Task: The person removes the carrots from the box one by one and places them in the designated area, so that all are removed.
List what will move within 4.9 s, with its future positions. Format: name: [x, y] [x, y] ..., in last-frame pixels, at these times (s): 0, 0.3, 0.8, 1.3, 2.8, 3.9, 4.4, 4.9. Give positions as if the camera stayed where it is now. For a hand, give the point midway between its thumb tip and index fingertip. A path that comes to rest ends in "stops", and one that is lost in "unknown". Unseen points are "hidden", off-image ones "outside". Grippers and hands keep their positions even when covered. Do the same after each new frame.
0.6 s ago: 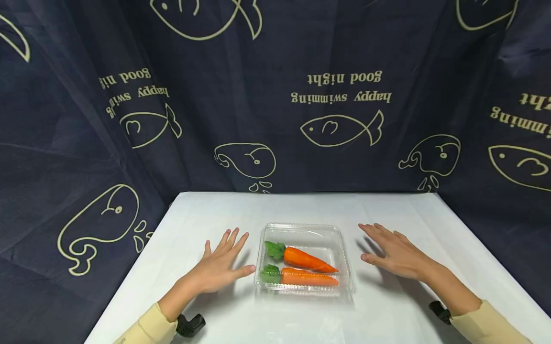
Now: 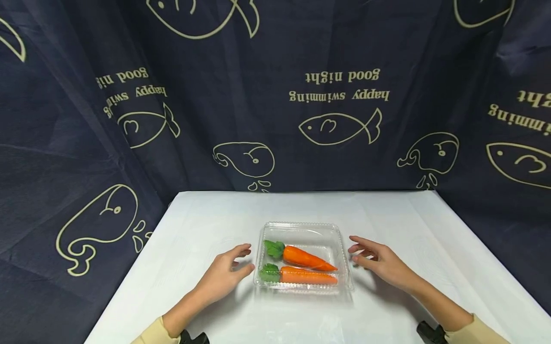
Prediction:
left hand: [253, 255] [256, 258] [258, 261] [260, 270] stops
right hand: [353, 249] [351, 250] [347, 255] stops

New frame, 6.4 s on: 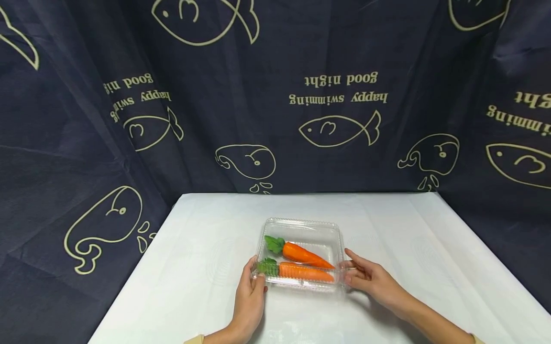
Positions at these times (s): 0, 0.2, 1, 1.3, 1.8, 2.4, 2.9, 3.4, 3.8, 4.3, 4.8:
left hand: [260, 266] [261, 266] [260, 267] [260, 268] [261, 268] [261, 268] [262, 267] [260, 266] [261, 263] [261, 259] [260, 246]
right hand: [347, 265] [346, 269] [342, 276] [341, 275] [341, 273] [342, 272] [342, 271] [342, 269] [342, 269] [343, 262] [344, 251]

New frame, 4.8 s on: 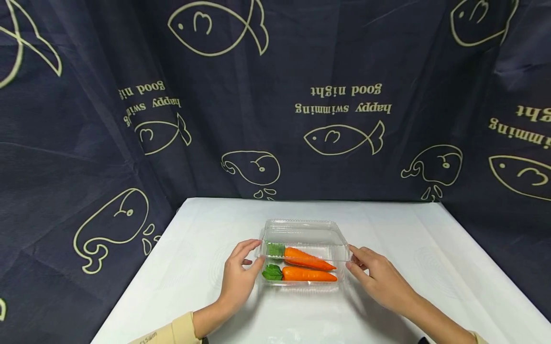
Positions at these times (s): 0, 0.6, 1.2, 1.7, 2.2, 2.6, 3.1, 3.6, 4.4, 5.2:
clear plastic clamshell box: [304, 257] [303, 256] [303, 251] [301, 247] [301, 244] [301, 242] [301, 243] [303, 245] [303, 249] [303, 250]
left hand: [263, 250] [261, 230] [262, 210] [261, 200] [263, 192] [264, 187] [264, 186] [266, 190] [267, 202] [267, 211]
right hand: [348, 257] [348, 240] [346, 221] [346, 205] [342, 198] [340, 191] [337, 192] [336, 197] [333, 207] [333, 217]

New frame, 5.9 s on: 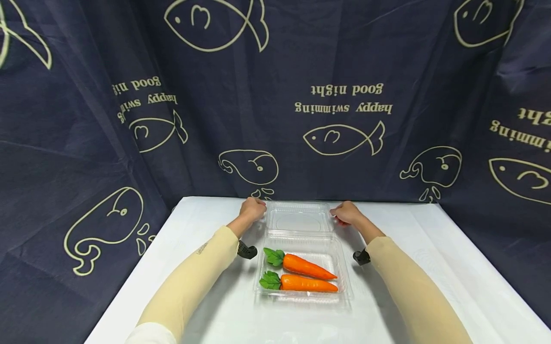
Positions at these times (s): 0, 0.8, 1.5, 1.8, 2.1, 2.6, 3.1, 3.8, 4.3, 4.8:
left hand: [265, 207] [265, 214] [268, 235] [268, 243] [270, 253] [271, 261] [271, 263] [272, 269] stops
right hand: [333, 215] [336, 214] [333, 223] [330, 228] [325, 235] [317, 242] [308, 246] [302, 257] [305, 263] [301, 266]

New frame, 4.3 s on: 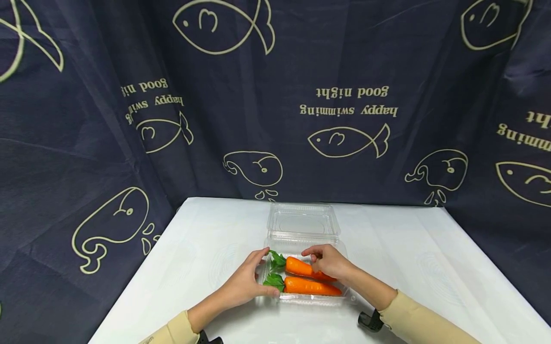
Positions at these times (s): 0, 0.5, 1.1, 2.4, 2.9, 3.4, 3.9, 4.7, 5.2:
orange carrot with green leaves: [302, 269] [299, 265] [298, 265] [297, 266] [297, 266] [297, 262] [298, 259] [312, 240] [335, 228]
right hand: [308, 265] [305, 268] [304, 270] [302, 271] [303, 272] [303, 269] [305, 266] [322, 249] [345, 238]

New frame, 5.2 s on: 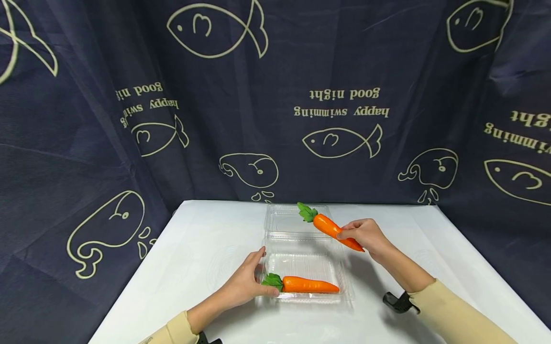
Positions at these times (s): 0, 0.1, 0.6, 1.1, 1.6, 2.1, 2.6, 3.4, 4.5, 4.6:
orange carrot with green leaves: [331, 227] [337, 227] [357, 226] [380, 225] [399, 228] [412, 232] [416, 237] [416, 240] [422, 239] [423, 239]
right hand: [340, 237] [345, 236] [366, 236] [389, 235] [407, 238] [424, 243] [430, 249] [430, 253] [435, 253] [436, 253]

